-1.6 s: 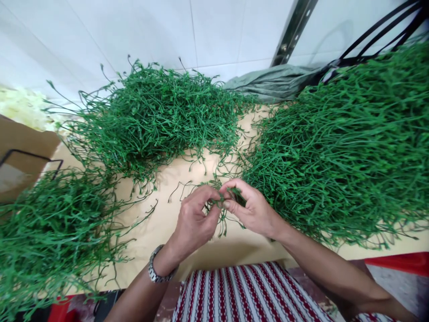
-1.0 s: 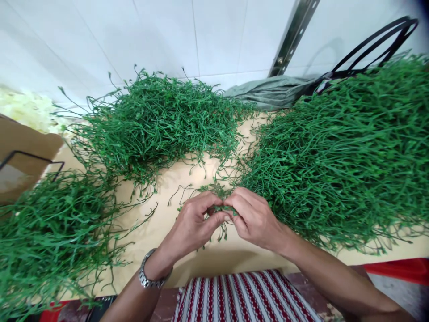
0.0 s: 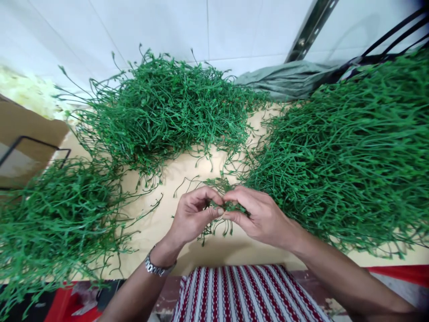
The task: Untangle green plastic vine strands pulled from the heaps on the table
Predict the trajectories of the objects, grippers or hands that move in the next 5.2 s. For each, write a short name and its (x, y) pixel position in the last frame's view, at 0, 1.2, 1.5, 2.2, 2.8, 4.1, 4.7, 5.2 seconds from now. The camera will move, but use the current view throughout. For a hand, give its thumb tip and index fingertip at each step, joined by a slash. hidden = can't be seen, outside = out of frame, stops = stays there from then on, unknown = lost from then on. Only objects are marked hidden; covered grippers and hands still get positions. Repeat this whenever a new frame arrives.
tangled clump of green plastic vine strands: (217, 206) (214, 206) (209, 219) (215, 215) (216, 207) (217, 213) (215, 207) (217, 206)
handful of green plastic vine strands: (236, 207) (246, 239) (249, 201) (232, 207) (233, 205) (236, 212) (250, 205) (242, 200)
left hand: (227, 210)/(221, 206) (219, 231)/(219, 245) (214, 205)/(211, 204) (212, 192)/(209, 186) (226, 210)/(218, 208) (222, 213)/(223, 220) (225, 214)/(219, 221) (220, 205)/(229, 208)
right hand: (222, 213)/(220, 204) (242, 241)/(248, 256) (240, 200)/(237, 207) (223, 209)/(221, 206) (227, 203)/(224, 205) (226, 215)/(232, 219) (234, 212)/(239, 215) (226, 205)/(224, 205)

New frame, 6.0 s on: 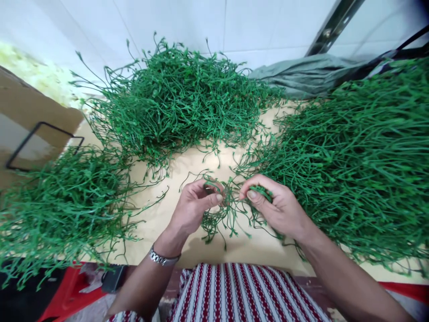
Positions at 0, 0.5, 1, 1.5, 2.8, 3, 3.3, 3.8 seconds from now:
handful of green plastic vine strands: (260, 193) (242, 205) (247, 203) (250, 202) (251, 211) (257, 202) (260, 205) (281, 187)
left hand: (228, 198)/(224, 195) (230, 198)/(228, 202) (238, 213)/(233, 198) (236, 205)/(232, 208) (246, 215)/(236, 214) (249, 206)/(237, 204) (229, 181)/(218, 184) (236, 195)/(230, 195)
right hand: (247, 194)/(241, 196) (227, 207)/(230, 208) (234, 205)/(232, 205) (234, 204)/(236, 208) (237, 214)/(236, 216) (241, 207)/(245, 212) (248, 211)/(245, 217) (263, 185)/(260, 183)

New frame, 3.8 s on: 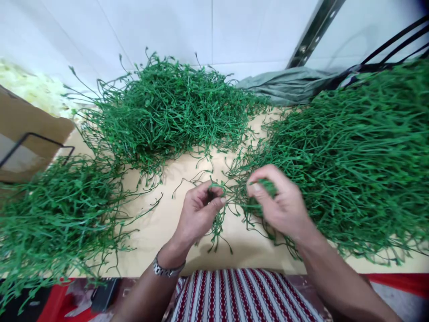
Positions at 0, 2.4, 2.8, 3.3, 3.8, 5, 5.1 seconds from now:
tangled clump of green plastic vine strands: (219, 207) (196, 210) (212, 210) (209, 215) (206, 217) (215, 206) (216, 209)
left hand: (226, 198)/(220, 198) (193, 175)/(188, 172) (200, 198)/(204, 177) (211, 227)/(218, 213) (199, 223)/(204, 229) (211, 227)/(218, 233) (214, 228)/(217, 239)
right hand: (250, 188)/(247, 186) (288, 192)/(280, 169) (228, 200)/(225, 201) (223, 207)/(217, 208) (212, 225)/(207, 215) (213, 231)/(225, 230) (216, 231)/(231, 233)

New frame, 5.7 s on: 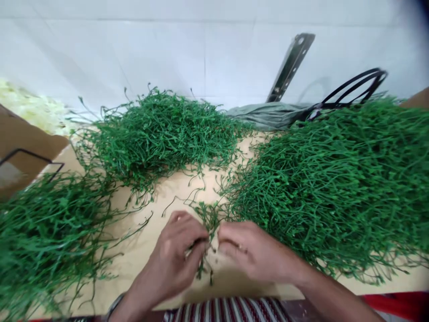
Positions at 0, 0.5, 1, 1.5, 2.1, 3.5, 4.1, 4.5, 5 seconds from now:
tangled clump of green plastic vine strands: (208, 228) (203, 238) (204, 232) (206, 232) (199, 237) (194, 242) (190, 225) (202, 227) (195, 226)
small bunch of green plastic vine strands: hidden (222, 228) (224, 233) (226, 245) hidden hidden hidden hidden hidden
left hand: (202, 239)/(205, 248) (207, 235)/(208, 234) (203, 235)/(208, 243) (199, 243)/(206, 259) (198, 254)/(201, 262) (137, 249)/(146, 229) (190, 234)/(193, 235) (193, 227)/(196, 225) (183, 223)/(180, 231)
right hand: (225, 244)/(233, 254) (204, 237)/(204, 234) (210, 243)/(215, 242) (208, 250)/(226, 260) (240, 252)/(241, 271) (208, 234)/(205, 240) (205, 221)/(200, 221) (209, 214)/(211, 220) (199, 237)/(189, 237)

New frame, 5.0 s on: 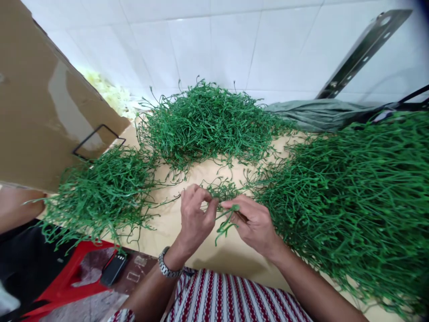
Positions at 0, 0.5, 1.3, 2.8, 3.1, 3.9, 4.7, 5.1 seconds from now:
tangled clump of green plastic vine strands: (225, 202) (221, 203) (229, 193) (231, 208) (231, 210) (231, 212) (224, 214) (228, 213)
small bunch of green plastic vine strands: hidden hidden hidden (249, 210) (252, 213) (249, 216) (270, 199) (246, 212)
left hand: (214, 198)/(211, 203) (212, 202)/(211, 210) (227, 202)/(241, 196) (233, 210)/(238, 206) (232, 210)/(238, 210) (232, 216)/(234, 220) (230, 215)/(230, 221) (234, 212)/(233, 216)
right hand: (229, 211)/(220, 209) (224, 223)/(213, 225) (243, 199)/(233, 191) (243, 208)/(238, 209) (241, 211)/(237, 212) (240, 214)/(236, 216) (265, 200)/(264, 203) (235, 213)/(233, 213)

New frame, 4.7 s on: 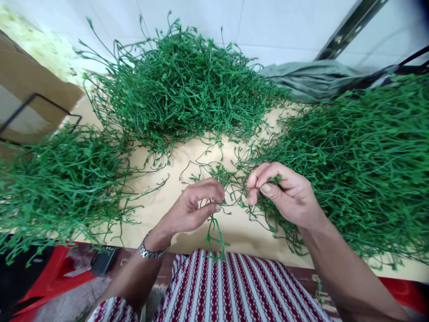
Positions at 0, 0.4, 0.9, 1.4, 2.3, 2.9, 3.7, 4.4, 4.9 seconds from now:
tangled clump of green plastic vine strands: (216, 204) (221, 203) (231, 202) (231, 198) (227, 200) (229, 205) (224, 195) (218, 195) (219, 197)
small bunch of green plastic vine strands: (271, 183) (242, 200) (247, 204) (251, 196) (250, 199) (244, 205) hidden hidden hidden
left hand: (224, 204)/(224, 211) (228, 200)/(227, 205) (232, 199)/(230, 212) (234, 195)/(236, 199) (226, 196)/(229, 203) (224, 205)/(227, 214) (215, 194)/(220, 198) (208, 193)/(215, 195) (215, 196)/(223, 197)
right hand: (265, 185)/(263, 189) (229, 202)/(227, 202) (245, 202)/(242, 207) (234, 197)/(234, 196) (234, 200)/(233, 201) (238, 199)/(241, 211) (391, 143)/(392, 145) unknown

